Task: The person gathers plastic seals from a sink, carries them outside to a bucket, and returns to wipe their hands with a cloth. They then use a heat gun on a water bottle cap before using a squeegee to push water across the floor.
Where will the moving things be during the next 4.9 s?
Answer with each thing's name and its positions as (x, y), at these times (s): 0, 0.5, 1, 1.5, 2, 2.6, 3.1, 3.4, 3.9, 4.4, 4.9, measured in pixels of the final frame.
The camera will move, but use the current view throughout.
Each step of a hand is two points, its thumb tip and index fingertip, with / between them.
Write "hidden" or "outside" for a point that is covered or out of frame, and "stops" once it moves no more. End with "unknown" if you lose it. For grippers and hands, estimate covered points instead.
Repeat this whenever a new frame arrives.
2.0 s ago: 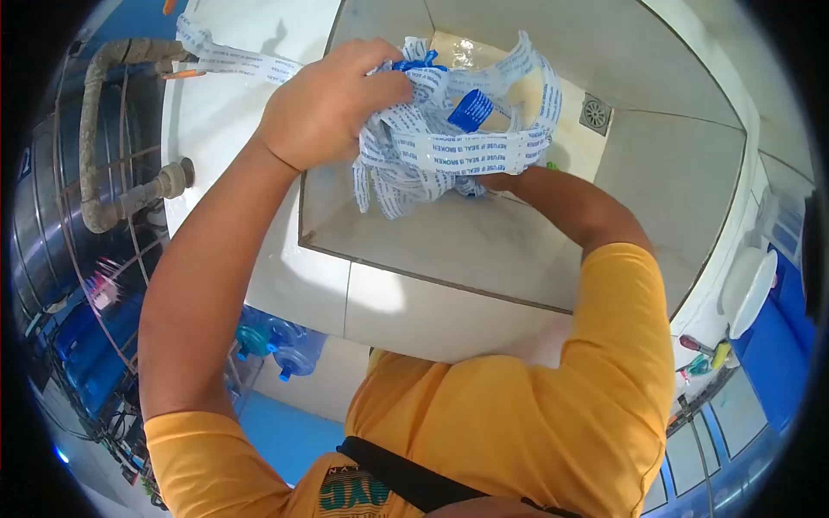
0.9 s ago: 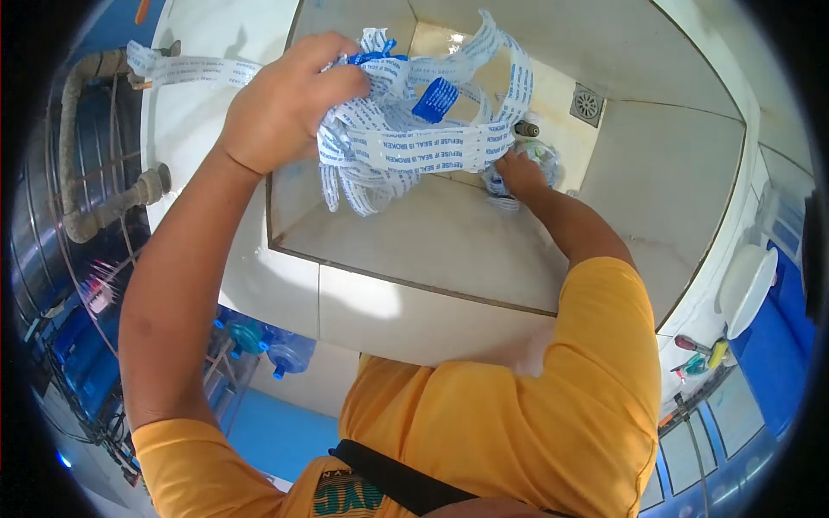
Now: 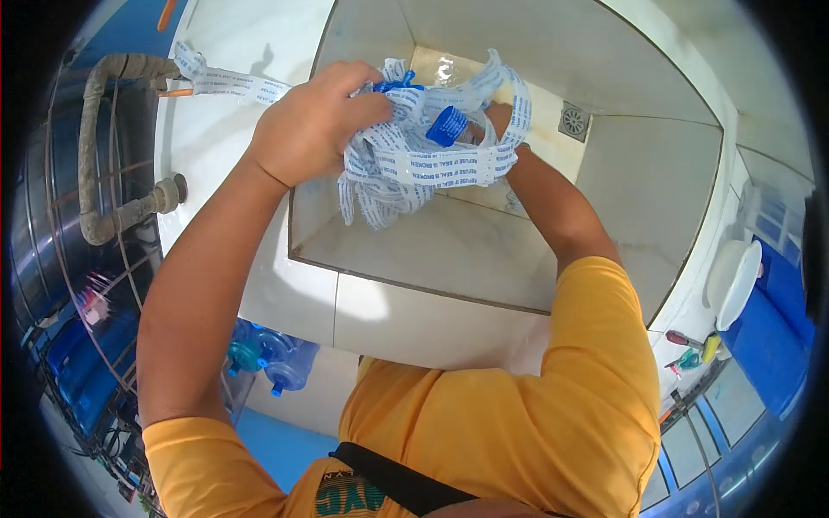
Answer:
small bundle of white and blue plastic seals: (477, 132) (496, 164) (515, 198) (523, 194) hidden hidden hidden (518, 214) (554, 184) (491, 201) (476, 207)
green plastic seal: (519, 178) (519, 178) (519, 178) (519, 178) (519, 178) (519, 178) (519, 178) (519, 178) (519, 178) (437, 190) hidden
left hand: (355, 135)/(381, 113) (353, 131)/(378, 114) (366, 138)/(375, 112) (369, 136)/(378, 111) (373, 137)/(382, 113) (358, 139)/(376, 113) (363, 138)/(379, 111) (365, 134)/(386, 112) (372, 139)/(382, 115) stops
right hand: (468, 121)/(476, 110) (479, 155)/(483, 143) (518, 204)/(509, 192) (511, 197)/(507, 194) unknown

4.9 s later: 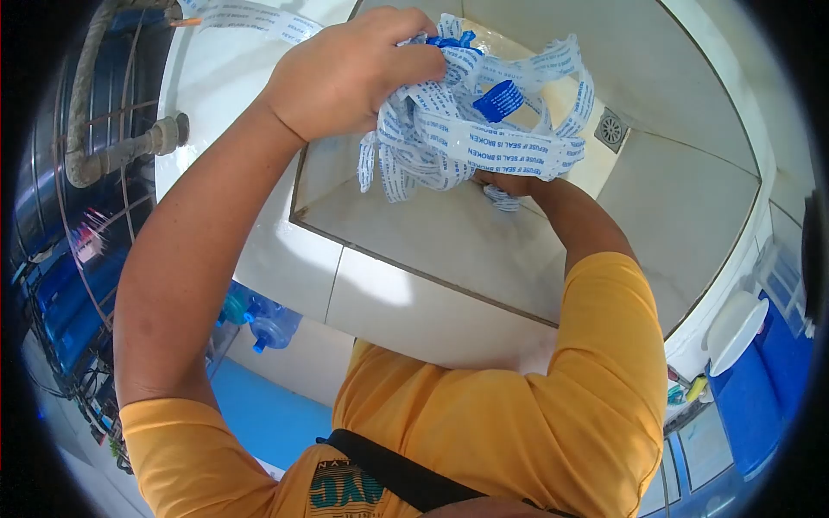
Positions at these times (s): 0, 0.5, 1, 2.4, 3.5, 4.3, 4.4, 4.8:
large bundle of white printed plastic seals: (464, 117) (462, 116) (462, 137) outside outside (417, 490) (412, 495) (408, 487)
small bundle of white and blue plastic seals: (501, 196) (494, 192) (641, 278) (398, 480) (380, 512) (375, 468) (372, 471) (372, 461)
left hand: (411, 101)/(430, 70) (413, 94)/(430, 71) (419, 114)/(452, 89) outside outside (417, 479)/(422, 489) (411, 484)/(416, 495) (411, 481)/(410, 493)
right hand: (486, 177)/(472, 159) (491, 179)/(486, 176) (632, 279)/(658, 260) (394, 481)/(428, 497) outside (386, 474)/(382, 480) (384, 476)/(379, 481) (388, 469)/(382, 474)

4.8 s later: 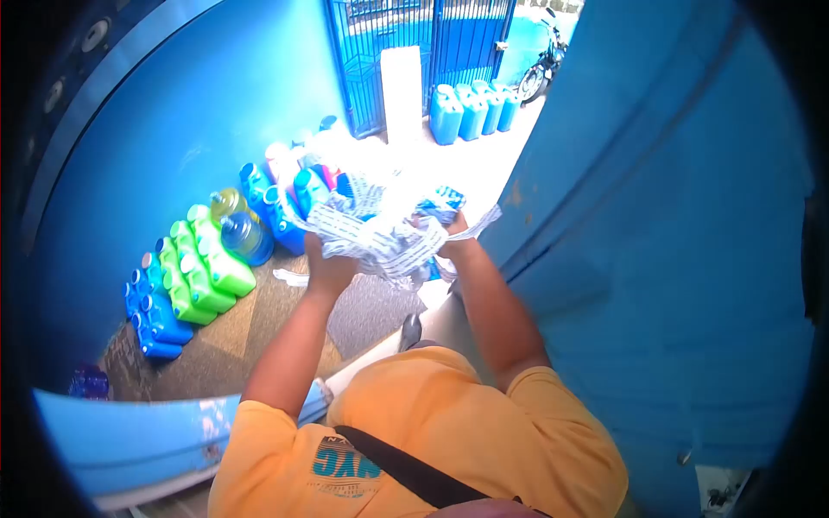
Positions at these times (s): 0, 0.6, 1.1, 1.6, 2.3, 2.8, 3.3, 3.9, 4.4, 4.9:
large bundle of white printed plastic seals: (363, 223) (392, 177) (550, 186) (619, 199) (640, 259) (641, 285) (643, 291) (634, 291) (626, 303) (628, 300)
small bundle of white and blue plastic seals: (438, 223) (450, 205) (562, 224) (616, 227) (621, 271) (622, 298) (621, 301) (615, 300) (626, 306) (620, 311)
translucent blue bucket: hidden (615, 286) (615, 286) (615, 286) (615, 286) (615, 286) (625, 291) (635, 297) stops
left hand: (365, 236)/(354, 213) (390, 205)/(389, 190) (533, 198)/(540, 189) (607, 203)/(612, 202) (632, 257)/(635, 259) (635, 287)/(637, 286) (639, 294)/(641, 294) (630, 287)/(631, 290) (624, 301)/(620, 302) (632, 304)/(629, 305)
right hand: (408, 224)/(411, 201) (429, 200)/(433, 183) (556, 214)/(564, 208) (618, 217)/(619, 217) (629, 269)/(629, 274) (631, 300)/(628, 304) (632, 312)/(627, 318) (625, 298)/(620, 301) (630, 302)/(631, 311) (626, 303)/(625, 314)

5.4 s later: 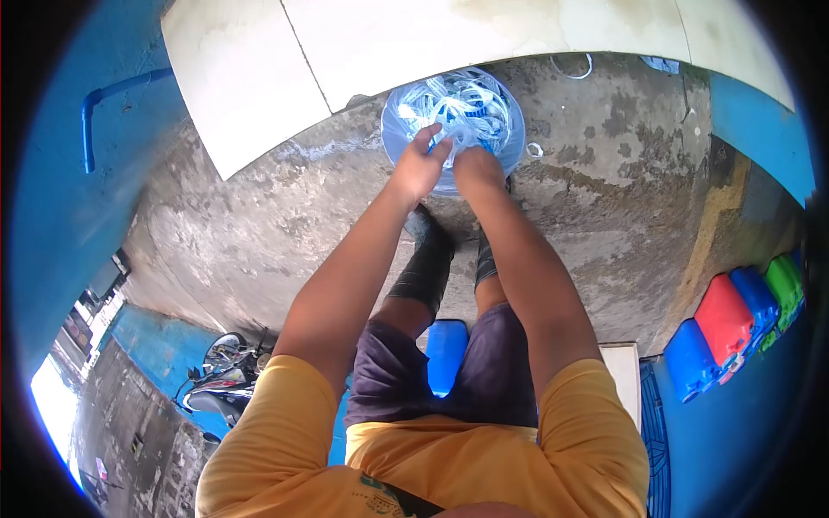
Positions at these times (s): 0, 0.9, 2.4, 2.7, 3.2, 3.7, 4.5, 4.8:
left hand: (448, 140)/(438, 129) (460, 156)/(454, 109) (280, 397)/(269, 383) (247, 322)/(231, 298) (665, 329)/(670, 272) (788, 325)/(793, 293) unknown
right hand: (463, 164)/(465, 158) (543, 140)/(545, 137) (595, 276)/(602, 257) (594, 414)/(601, 408) (654, 428)/(660, 413) (697, 395)/(695, 389) (779, 314)/(778, 313) unknown

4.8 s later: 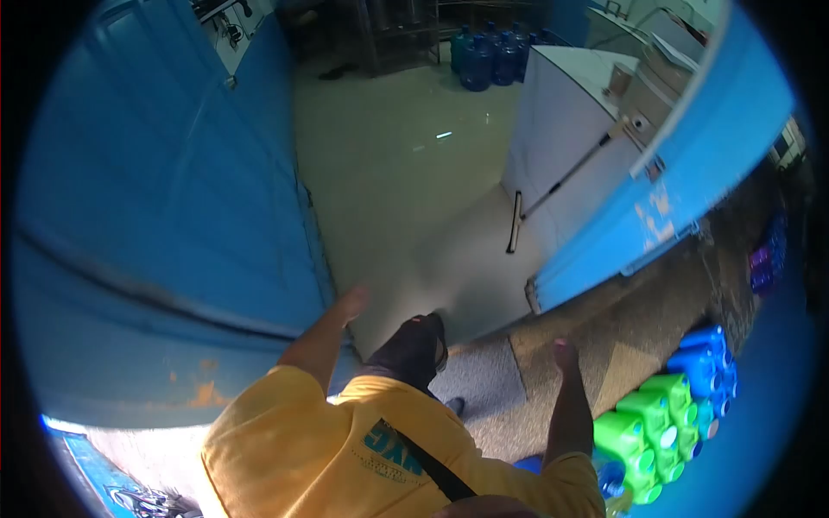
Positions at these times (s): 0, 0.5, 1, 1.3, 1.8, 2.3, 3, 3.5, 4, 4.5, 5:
left hand: (368, 297)/(369, 295) (360, 211)/(357, 214) (379, 83)/(377, 88) (396, 61)/(394, 65) (499, 17)/(498, 18) (558, 11)/(557, 13) (634, 17)/(635, 18) stops
right hand: (552, 345)/(554, 341) (515, 156)/(515, 157) (479, 24)/(477, 25) (502, 21)/(502, 23) (564, 63)/(566, 67) (617, 60)/(618, 63) (671, 40)/(673, 42) (648, 57)/(647, 58) (638, 65)/(637, 65) stops

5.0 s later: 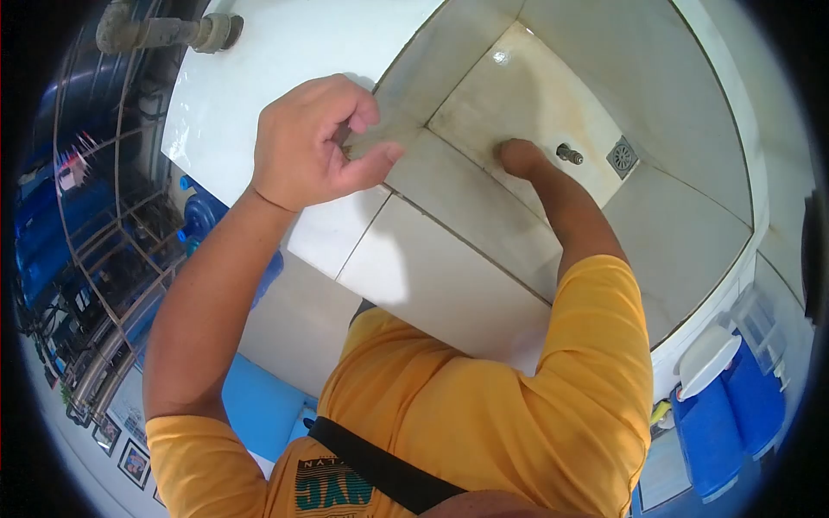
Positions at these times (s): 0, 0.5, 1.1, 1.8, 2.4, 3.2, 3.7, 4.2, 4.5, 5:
small pale blue plastic seal scrap: hidden hidden hidden hidden (485, 110) (612, 225) (554, 179) (493, 140) (612, 249) hidden
left hand: (390, 141)/(358, 122) (388, 142)/(357, 120) (386, 143)/(357, 119) (383, 146)/(356, 121) (389, 157)/(361, 139) (400, 163)/(367, 149) (385, 143)/(358, 136) (397, 155)/(362, 146) (397, 145)/(365, 137) (397, 162)/(367, 97)
right hand: (507, 158)/(505, 154) (501, 156)/(501, 155) (485, 143)/(486, 142) (469, 145)/(472, 147) (481, 125)/(484, 122) (636, 228)/(626, 212) (472, 115)/(475, 116) (495, 156)/(515, 163) (623, 330)/(612, 321) (353, 375)/(350, 371)

